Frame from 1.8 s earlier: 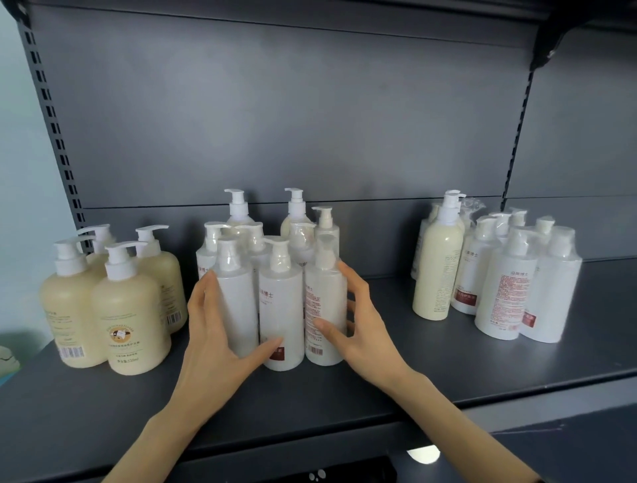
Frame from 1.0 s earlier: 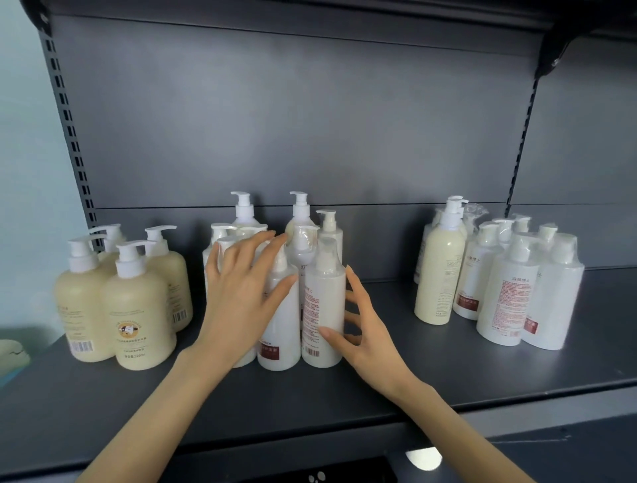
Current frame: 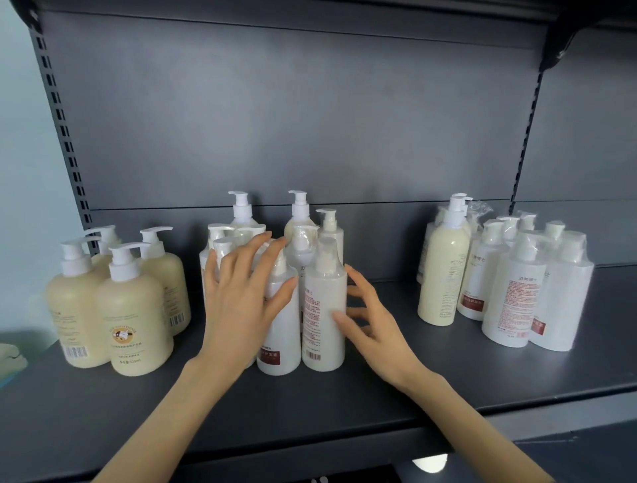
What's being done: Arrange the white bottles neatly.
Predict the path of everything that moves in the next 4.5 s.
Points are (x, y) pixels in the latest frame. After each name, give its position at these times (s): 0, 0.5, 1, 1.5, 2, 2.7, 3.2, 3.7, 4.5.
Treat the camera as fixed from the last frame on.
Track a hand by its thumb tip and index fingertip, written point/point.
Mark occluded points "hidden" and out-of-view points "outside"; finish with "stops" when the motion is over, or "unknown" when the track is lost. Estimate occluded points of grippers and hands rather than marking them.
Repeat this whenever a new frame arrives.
white pump bottle with red label: (329, 233) (329, 233) (327, 233) (349, 258) (363, 284) (360, 296) (353, 299) (341, 298) (342, 295)
left hand: (291, 274)/(280, 237) (289, 276)/(278, 240) (290, 275)/(279, 239) (291, 275)/(279, 240) (291, 275)/(280, 242) (293, 287)/(275, 237) (284, 322)/(205, 264) (283, 345)/(190, 284) (282, 291)/(249, 241)
right hand: (334, 312)/(342, 266) (339, 245)/(345, 221) (316, 245)/(334, 229) (331, 268)/(353, 236) (351, 286)/(369, 247) (350, 301)/(368, 248) (334, 310)/(370, 251) (318, 330)/(351, 261) (320, 349)/(349, 274)

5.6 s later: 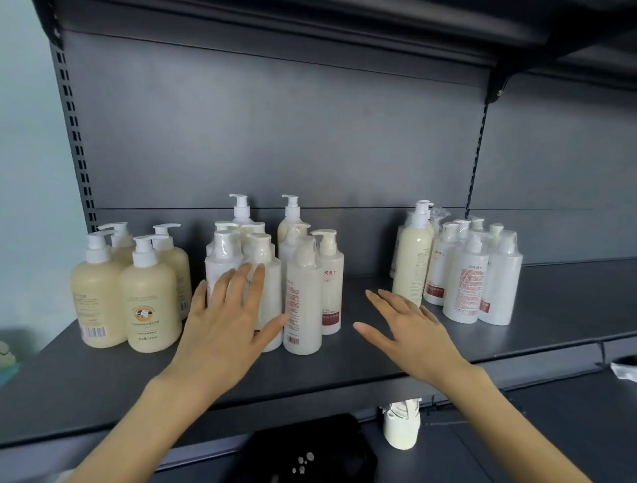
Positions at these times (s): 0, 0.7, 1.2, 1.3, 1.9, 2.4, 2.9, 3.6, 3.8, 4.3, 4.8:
white pump bottle with red text: (467, 280) (467, 280) (467, 280) (467, 280) (467, 280) (467, 280) (467, 279) (473, 290) (464, 295) (417, 303) (350, 318)
white pump bottle with wrapped pump: (501, 281) (501, 281) (501, 281) (501, 281) (501, 281) (502, 279) (504, 278) (508, 289) (506, 292) (456, 296) (387, 298)
left hand: (280, 306)/(248, 286) (299, 336)/(257, 343) (392, 341)/(344, 330) (413, 339)/(366, 328) (462, 273)/(427, 234) (472, 278)/(440, 242) (489, 283)/(455, 249) (491, 297)/(465, 250) (484, 303)/(456, 254) (438, 312)/(417, 264) (368, 327)/(343, 273)
right hand: (361, 321)/(367, 286) (427, 334)/(426, 298) (488, 333)/(481, 294) (500, 329)/(495, 292) (485, 278)/(521, 236) (490, 272)/(508, 242) (497, 274)/(513, 244) (504, 283)/(516, 252) (501, 285)/(513, 254) (450, 291)/(464, 250) (378, 295)/(396, 256)

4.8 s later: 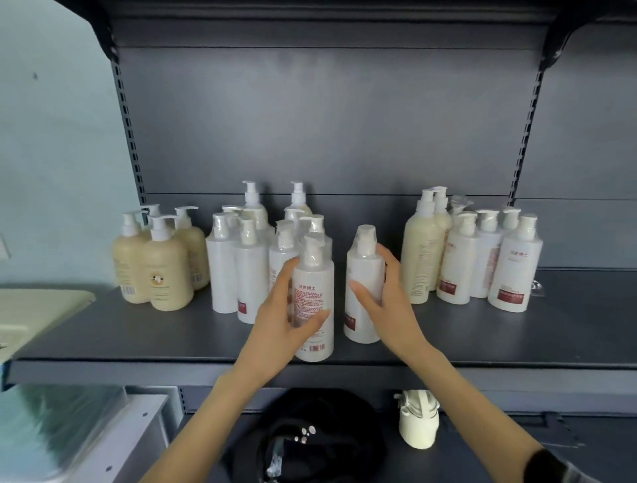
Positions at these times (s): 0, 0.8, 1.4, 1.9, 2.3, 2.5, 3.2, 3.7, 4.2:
white pump bottle with red text: (314, 301) (242, 291) (244, 287) stops
white pump bottle with wrapped pump: (363, 287) (325, 282) stops
left hand: (328, 311)/(303, 257) (256, 299)/(227, 249) (257, 295)/(226, 244) (259, 294)/(228, 244) (258, 302)/(222, 264) (257, 311)/(230, 282) (370, 331)/(335, 294) (445, 295)/(419, 256) (490, 269)/(479, 219)
right hand: (351, 282)/(372, 244) (312, 279)/(335, 240) (313, 296)/(341, 244) (311, 296)/(336, 244) (330, 299)/(347, 248) (366, 300)/(376, 275) (485, 322)/(488, 287) (528, 298)/(540, 265) (513, 258)/(546, 222)

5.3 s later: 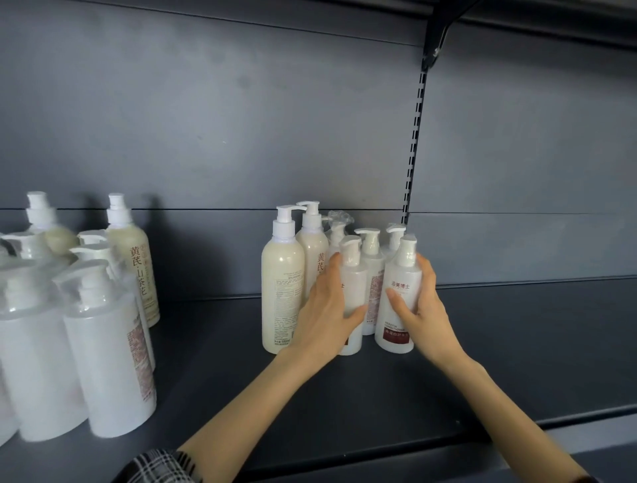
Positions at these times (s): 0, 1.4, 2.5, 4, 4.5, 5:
white pump bottle with red label: (349, 297) (240, 360) (160, 364) (145, 372) (145, 372) (165, 354)
white pump bottle with red label: (400, 297) (358, 343) (243, 346) (211, 296) stops
left hand: (369, 301)/(338, 244) (265, 374)/(214, 297) (184, 404)/(122, 302) (173, 359)/(156, 266) (116, 345)/(80, 264) (95, 368)/(59, 268)
right hand: (388, 289)/(409, 250) (340, 337)/(371, 281) (225, 343)/(257, 253) (192, 298)/(190, 237) (182, 309)/(188, 286) (152, 374)/(190, 303)

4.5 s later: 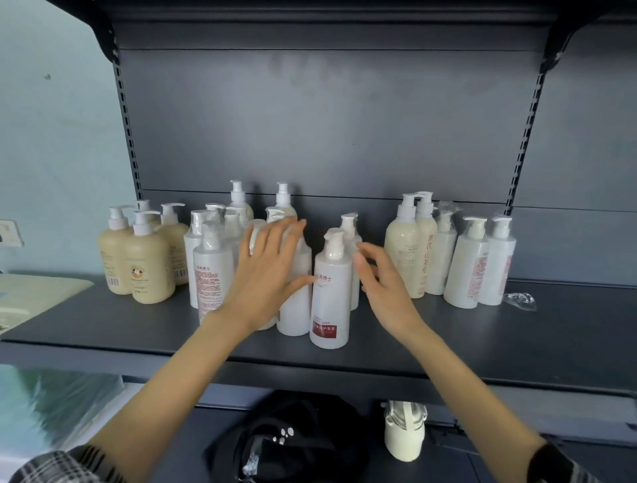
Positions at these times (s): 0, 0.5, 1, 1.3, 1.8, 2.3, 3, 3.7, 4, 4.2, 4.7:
white pump bottle with red text: (467, 265) (467, 265) (467, 265) (467, 265) (467, 265) (467, 265) (467, 265) (479, 261) (475, 266) (482, 271) (476, 277)
left hand: (314, 274)/(297, 222) (293, 289)/(282, 225) (293, 297)/(279, 240) (283, 338)/(273, 293) (343, 344)/(317, 298) (452, 342)/(399, 299) (485, 284)/(468, 240) (500, 255)/(468, 219) (499, 259)/(466, 244) (509, 264)/(474, 245) (495, 281)/(463, 240)
right hand: (353, 256)/(350, 244) (327, 297)/(348, 256) (331, 297)/(346, 265) (355, 321)/(370, 282) (478, 357)/(491, 312) (577, 350)/(584, 306) (524, 280)/(539, 250) (494, 250)/(496, 245) (498, 250)/(497, 246) (498, 253)/(497, 250) (493, 258)/(497, 256)

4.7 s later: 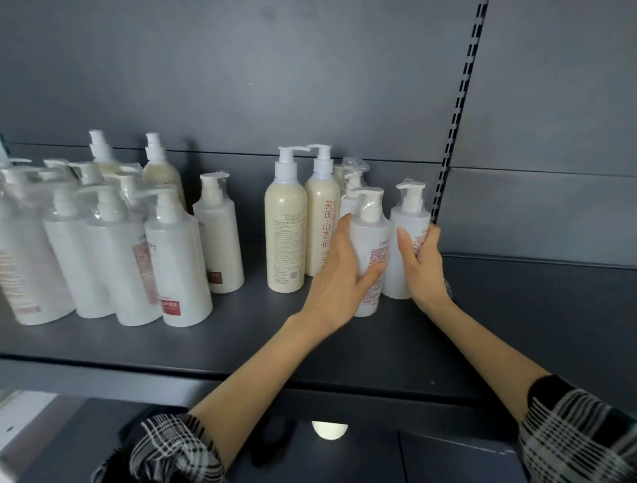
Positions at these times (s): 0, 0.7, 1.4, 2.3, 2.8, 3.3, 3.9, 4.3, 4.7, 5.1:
white pump bottle with red text: (367, 254) (283, 275) (67, 280) (71, 275) (69, 276) (62, 277) (77, 285) (151, 287) (185, 276) (198, 261)
white pump bottle with red text: (406, 242) (339, 267) (190, 277) (95, 296) (126, 259) (140, 251) (125, 245) stops
left hand: (384, 260)/(350, 207) (290, 285)/(260, 223) (55, 296)/(1, 219) (70, 280)/(6, 222) (74, 289)/outside (69, 307)/outside (85, 318)/outside (145, 329)/(97, 251) (148, 307)/(138, 248) (136, 302)/(99, 238)
right hand: (398, 230)/(409, 227) (327, 262)/(363, 239) (192, 274)/(248, 235) (151, 314)/(164, 251) (159, 280)/(171, 224) (180, 276)/(191, 221) (171, 273)/(190, 235) (135, 287)/(144, 243) (159, 277)/(190, 223) (167, 272)/(197, 213)

